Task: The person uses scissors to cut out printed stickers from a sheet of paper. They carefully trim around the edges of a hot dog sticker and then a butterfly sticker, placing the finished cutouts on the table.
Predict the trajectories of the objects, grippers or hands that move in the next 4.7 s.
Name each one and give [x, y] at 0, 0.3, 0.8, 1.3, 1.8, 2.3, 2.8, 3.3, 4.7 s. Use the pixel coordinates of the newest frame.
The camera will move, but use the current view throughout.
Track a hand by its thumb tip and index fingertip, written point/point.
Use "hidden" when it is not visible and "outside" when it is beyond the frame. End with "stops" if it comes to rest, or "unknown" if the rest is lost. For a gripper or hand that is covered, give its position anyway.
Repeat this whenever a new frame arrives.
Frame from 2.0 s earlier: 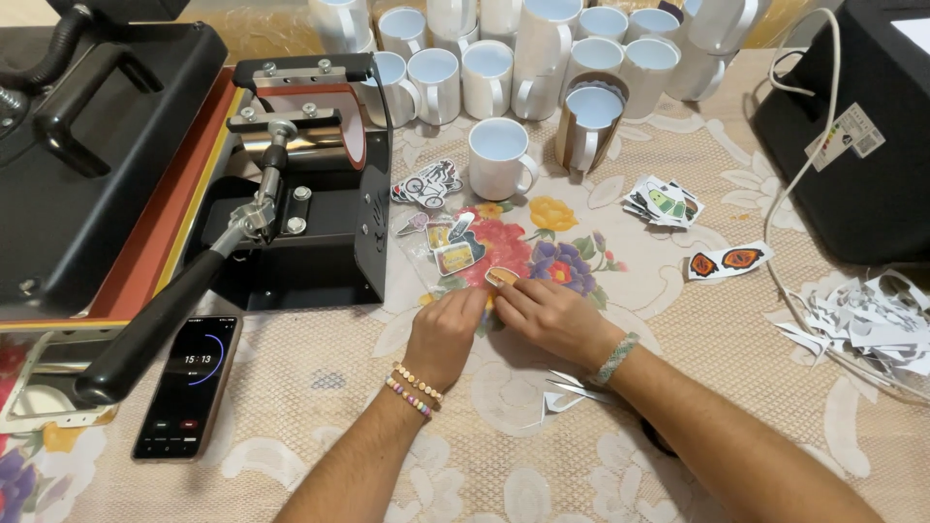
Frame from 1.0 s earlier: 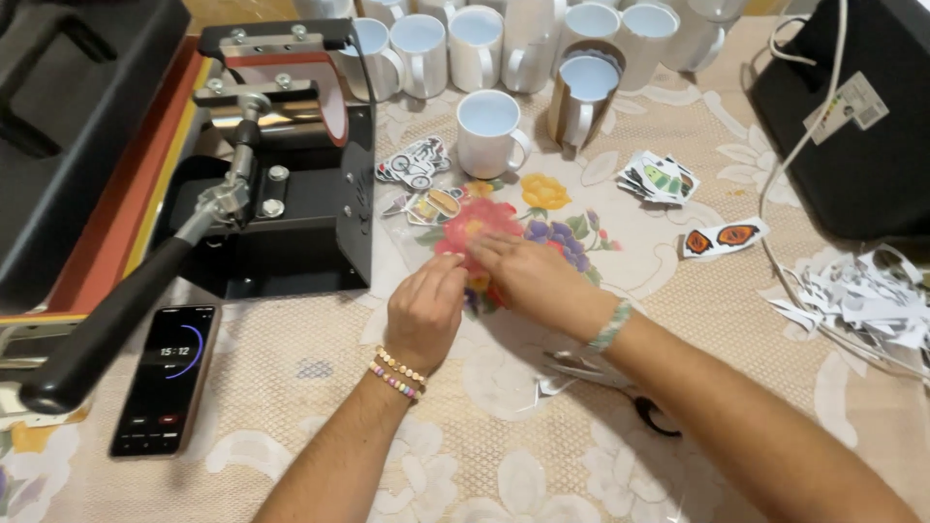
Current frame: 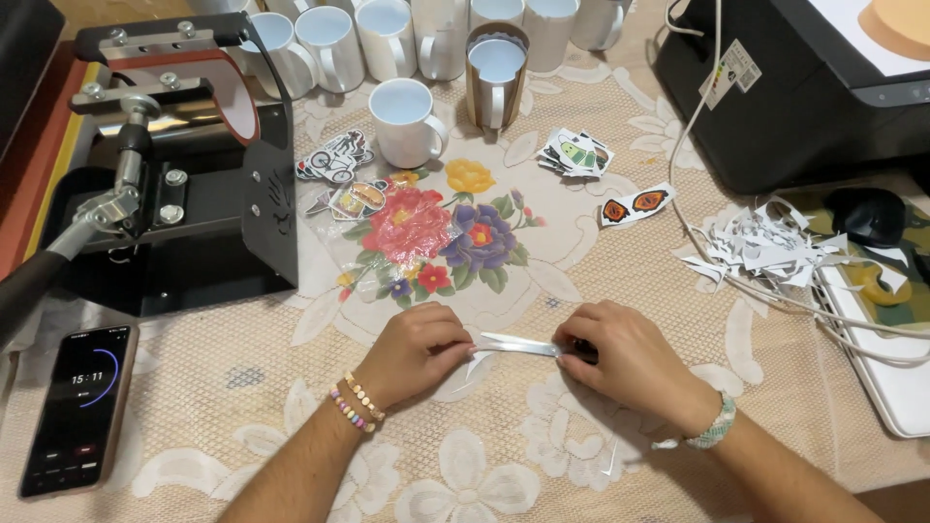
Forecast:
black-handled scissors: [549, 349] [551, 310] [591, 326] stops
left hand: [475, 347]/[475, 346] [456, 321]/[460, 319] [442, 302]/[445, 295] [452, 322]/[455, 312] [443, 309]/[449, 311] [450, 304]/[456, 311] [448, 302]/[453, 310] [440, 306]/[445, 311] [441, 307]/[445, 307]
right hand: [565, 363]/[564, 345] [536, 358]/[533, 342] [478, 368]/[474, 361] [503, 306]/[501, 309] [779, 255]/[800, 262] [492, 405]/[492, 396] [469, 391]/[478, 390] [785, 243]/[786, 250] [691, 364]/[691, 362]

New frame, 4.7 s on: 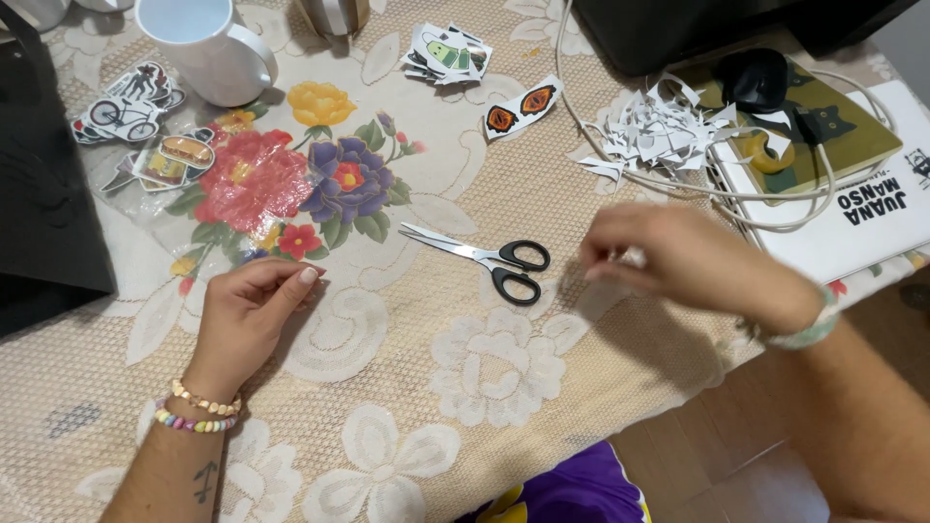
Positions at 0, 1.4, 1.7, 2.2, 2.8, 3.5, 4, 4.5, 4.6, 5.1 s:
green character sticker: [449, 55] [449, 55] [449, 55] [432, 52] [392, 143] [331, 281] [355, 220] [404, 130] stops
orange and black sticker paper: [520, 109] [520, 109] [520, 109] [520, 109] [520, 109] [520, 109] [520, 109] [520, 109] [527, 108] [443, 172]
left hand: [311, 273]/[319, 272] [314, 274]/[321, 272] [312, 275]/[321, 271] [309, 277]/[319, 274] [310, 276]/[319, 275] [337, 275]/[343, 267] [339, 211]/[339, 235] [513, 124]/[487, 116] [507, 127]/[499, 106] [431, 198]/[460, 149]
right hand: [593, 278]/[594, 275] [505, 222]/[507, 210] [524, 137]/[507, 103] [437, 84]/[438, 51] [434, 81]/[429, 85] [348, 291]/[333, 302] [503, 207]/[499, 188] [476, 269]/[506, 250] [489, 294]/[483, 252] [502, 299]/[473, 255]

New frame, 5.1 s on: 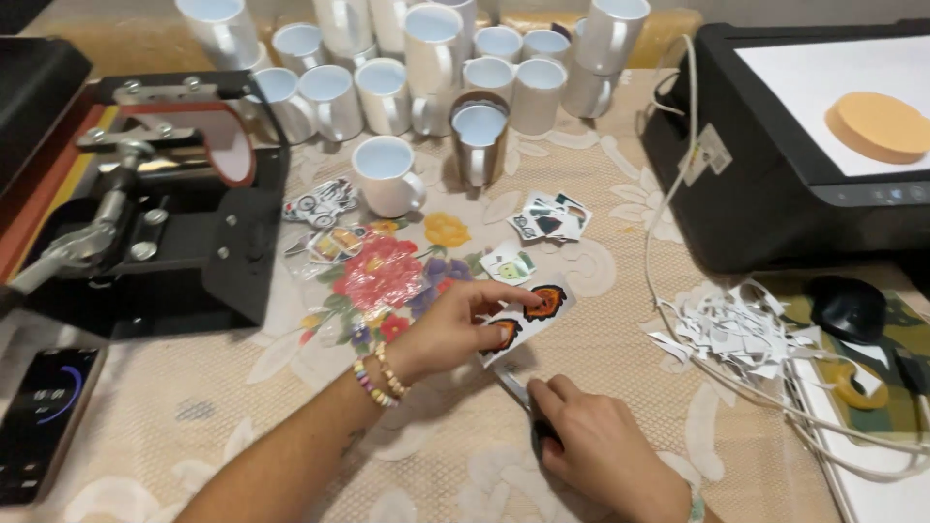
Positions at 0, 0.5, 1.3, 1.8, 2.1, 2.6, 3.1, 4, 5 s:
black-handled scissors: [532, 408] [492, 420] [482, 417] [445, 452] [455, 445] [458, 438] [461, 434] [463, 430] [493, 438]
orange and black sticker paper: [523, 318] [434, 415] [443, 374] [445, 379] [447, 373] [448, 372] [450, 370] [448, 363] [466, 369]
left hand: [509, 334]/[541, 304] [418, 434]/[421, 398] [438, 376]/[418, 396] [440, 379]/[432, 387] [441, 377]/[436, 381] [443, 377]/[437, 380] [445, 376]/[435, 383] [442, 368]/[432, 379] [443, 352]/[429, 384]
right hand: [546, 438]/[531, 388] [470, 432]/[489, 408] [469, 438]/[488, 423] [424, 490]/[452, 466] [430, 488]/[458, 466] [430, 482]/[460, 468] [433, 478]/[462, 466] [434, 470]/[464, 462] [470, 464]/[487, 465]

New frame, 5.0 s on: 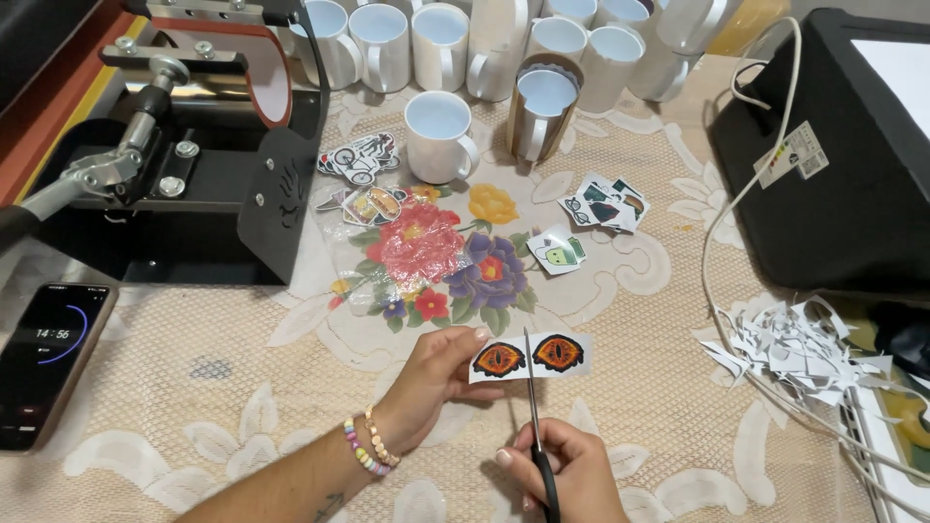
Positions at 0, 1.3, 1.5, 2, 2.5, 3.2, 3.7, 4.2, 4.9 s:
black-handled scissors: [536, 433] [566, 407] [567, 391] [576, 366] [546, 403] [545, 399] [544, 395] [542, 397] [538, 402]
orange and black sticker paper: [523, 357] [499, 378] [501, 387] [496, 361] [502, 349] [505, 354] [499, 350] [494, 352] [488, 354]
left hand: [494, 334]/[474, 367] [513, 382]/[512, 379] [522, 394]/[522, 395] [510, 375]/[514, 359] [527, 353]/[538, 340] [530, 357]/[536, 354] [528, 361]/[536, 361] [524, 358]/[516, 390] [519, 366]/[514, 379]
right hand: [500, 454]/[518, 457] [529, 427]/[543, 426] [526, 412]/[545, 408] [523, 375]/[549, 377] [490, 443]/[511, 426] [488, 424]/[514, 421] [494, 425]/[517, 425] [494, 428]/[518, 428] [492, 433]/[503, 413]

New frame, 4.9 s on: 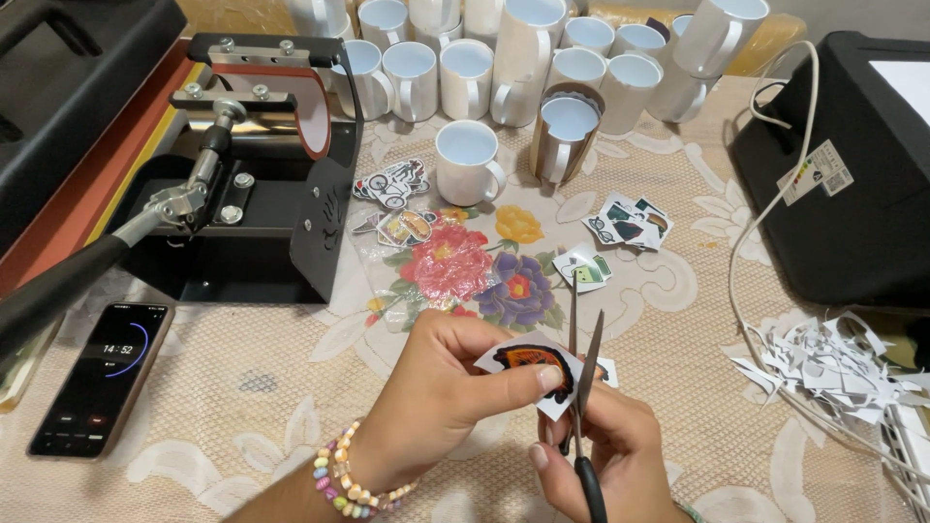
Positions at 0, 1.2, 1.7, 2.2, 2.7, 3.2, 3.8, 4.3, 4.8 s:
orange and black sticker paper: [533, 368] [541, 359] [541, 368] [536, 365] [537, 372] [530, 376] [513, 390] [541, 364] [539, 375]
left hand: [563, 379]/[559, 392] [559, 370]/[557, 368] [560, 362]/[516, 395] [555, 362]/[528, 385] [555, 368]/[549, 378] [550, 373]/[547, 377] [535, 390]/[541, 390] [555, 365]/[532, 391] [557, 372]/[537, 409]
right hand: [533, 445]/[543, 426] [534, 444]/[563, 453] [537, 438]/[548, 430] [532, 436]/[558, 445] [535, 435]/[546, 435] [531, 444]/[558, 452] [528, 463]/[556, 469] [543, 440]/[568, 445] [538, 439]/[565, 446]

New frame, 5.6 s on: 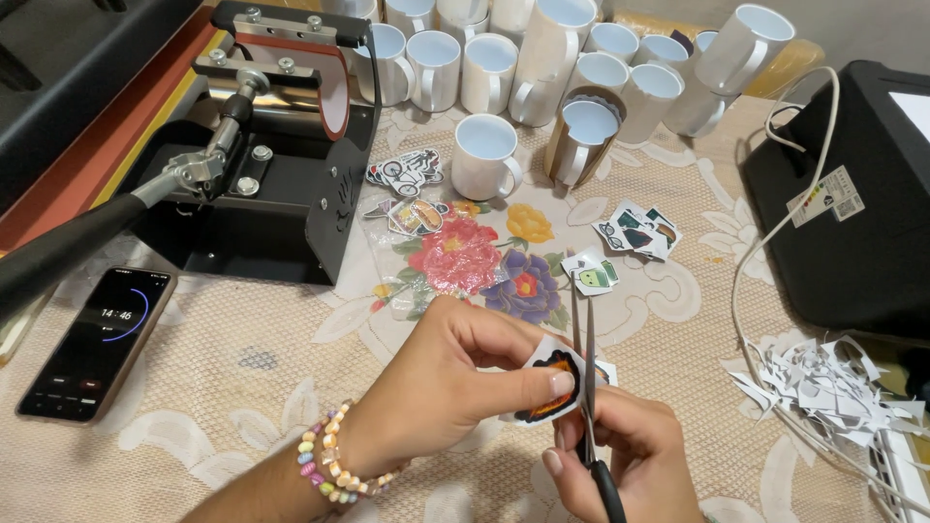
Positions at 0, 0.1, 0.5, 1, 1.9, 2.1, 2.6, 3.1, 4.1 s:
black-handled scissors: [589, 421] [588, 424] [583, 428] [582, 433] [582, 433] [582, 433] [619, 411] stops
orange and black sticker paper: [549, 384] [548, 386] [538, 391] [534, 402] [536, 407] [537, 405] [575, 372] stops
left hand: [574, 381]/[555, 415] [576, 389]/[563, 422] [567, 394]/[542, 420] [563, 407]/[507, 428] [561, 417]/[540, 424] [562, 415]/[542, 411] [592, 391]/[595, 371] [593, 395]/[592, 384] [584, 386]/[588, 363]
right hand: [543, 447]/[568, 454] [543, 450]/[567, 455] [543, 457]/[568, 462] [539, 461]/[567, 465] [541, 460]/[568, 466] [541, 459]/[571, 467] [566, 439]/[592, 449] stops

